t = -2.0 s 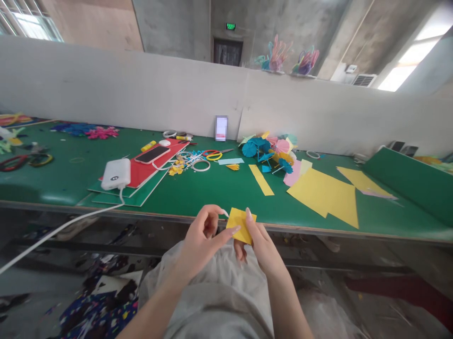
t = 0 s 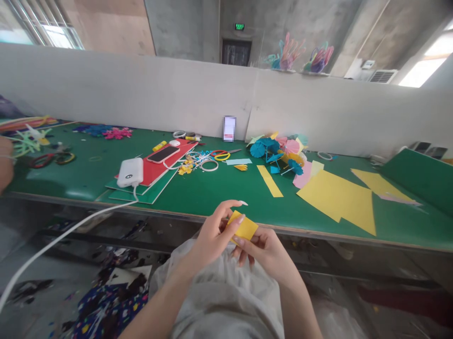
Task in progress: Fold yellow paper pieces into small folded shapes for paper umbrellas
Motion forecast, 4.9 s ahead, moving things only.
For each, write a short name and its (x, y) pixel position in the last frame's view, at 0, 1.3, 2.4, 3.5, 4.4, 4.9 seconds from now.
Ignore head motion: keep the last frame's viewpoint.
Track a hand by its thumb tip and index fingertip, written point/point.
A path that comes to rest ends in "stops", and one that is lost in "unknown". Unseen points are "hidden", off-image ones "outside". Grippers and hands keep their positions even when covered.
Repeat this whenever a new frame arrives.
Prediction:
right hand: (233, 238)/(235, 247) (233, 237)/(235, 246) (232, 238)/(232, 242) (230, 245)/(233, 246) (233, 244)/(238, 249) (232, 248)/(240, 248)

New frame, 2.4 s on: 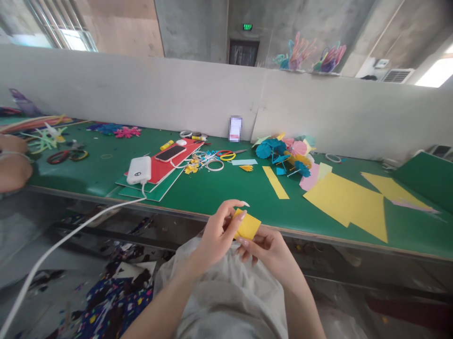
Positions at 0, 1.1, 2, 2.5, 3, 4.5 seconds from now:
left hand: (243, 216)/(245, 207) (245, 218)/(247, 209) (244, 217)/(247, 207) (245, 213)/(247, 205) (245, 213)/(247, 205) (253, 221)/(253, 213)
right hand: (238, 238)/(238, 242) (237, 245)/(239, 246) (239, 244)/(244, 249) (239, 248)/(245, 248) (240, 244)/(248, 251) (244, 243)/(243, 248)

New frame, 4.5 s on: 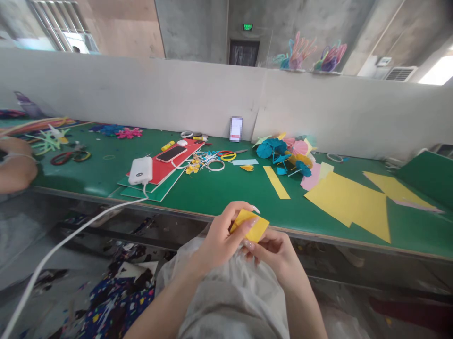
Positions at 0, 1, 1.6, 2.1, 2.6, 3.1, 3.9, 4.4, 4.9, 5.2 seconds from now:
left hand: (253, 221)/(253, 212) (254, 224)/(258, 217) (257, 227)/(260, 215) (249, 226)/(235, 239) (250, 224)/(235, 238) (256, 232)/(248, 238) (261, 245)/(259, 247) (258, 240)/(258, 239) (255, 233)/(252, 242) (256, 234)/(251, 240)
right hand: (244, 243)/(244, 248) (247, 244)/(245, 248) (242, 247)/(242, 247) (246, 244)/(247, 247) (244, 245)/(247, 248) (246, 243)/(246, 250) (242, 252)/(244, 261) (243, 253)/(244, 265) (242, 252)/(240, 258) (240, 255)/(245, 260)

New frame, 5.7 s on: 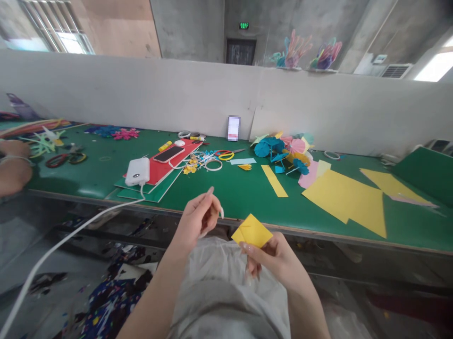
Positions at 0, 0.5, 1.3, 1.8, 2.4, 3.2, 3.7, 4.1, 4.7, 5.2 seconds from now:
small folded yellow paper: (252, 233) (251, 229) (249, 225) (254, 224) (247, 234) (247, 233) (250, 234) (257, 233) (245, 253) (242, 234)
left hand: (217, 195)/(224, 216) (241, 221)/(235, 234) (247, 228)/(242, 237) (238, 221)/(233, 226) (234, 224)/(246, 213) (234, 234)/(252, 230) (241, 247)/(256, 233) (248, 255)/(259, 234) (241, 231)/(244, 217) (242, 230)/(246, 221)
right hand: (238, 251)/(244, 262) (243, 233)/(246, 251) (254, 218)/(250, 224) (255, 220)/(257, 243) (247, 230)/(236, 230) (251, 233)/(239, 230) (255, 231)/(245, 235) (252, 220)/(256, 236) (236, 249)/(241, 237) (240, 241)/(245, 213)

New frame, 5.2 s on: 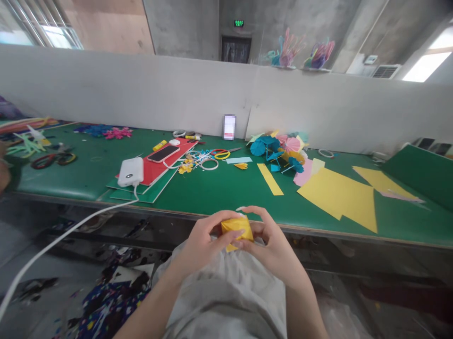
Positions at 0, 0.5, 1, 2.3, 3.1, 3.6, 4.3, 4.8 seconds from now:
left hand: (238, 229)/(241, 220) (239, 222)/(240, 215) (242, 222)/(240, 214) (244, 226)/(243, 216) (245, 229)/(244, 221) (244, 226)/(238, 220) (241, 221)/(239, 218) (241, 219)/(236, 212)
right hand: (235, 240)/(240, 212) (247, 219)/(239, 208) (250, 223)/(247, 204) (262, 221)/(252, 200) (236, 239)/(245, 201) (237, 244)/(242, 210) (240, 241)/(246, 210) (245, 222)/(239, 239)

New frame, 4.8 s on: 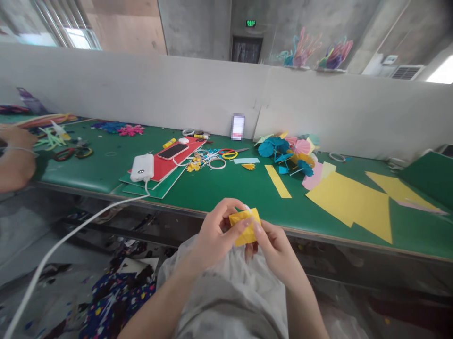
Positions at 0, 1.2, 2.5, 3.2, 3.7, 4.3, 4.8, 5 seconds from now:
small folded yellow paper: (246, 227) (256, 230) (260, 233) (260, 231) (262, 235) (262, 237) (259, 235) (258, 235)
left hand: (251, 219)/(245, 212) (251, 226)/(243, 230) (250, 214)/(244, 228) (255, 220)/(247, 231) (258, 222)/(246, 236) (244, 199)/(239, 228) (252, 214)/(240, 232) (252, 216)/(239, 234)
right hand: (255, 222)/(248, 239) (253, 232)/(250, 243) (258, 231)/(258, 249) (263, 230)/(257, 249) (264, 234)/(257, 255) (260, 235)/(259, 261) (260, 233)/(258, 258) (260, 231)/(259, 256)

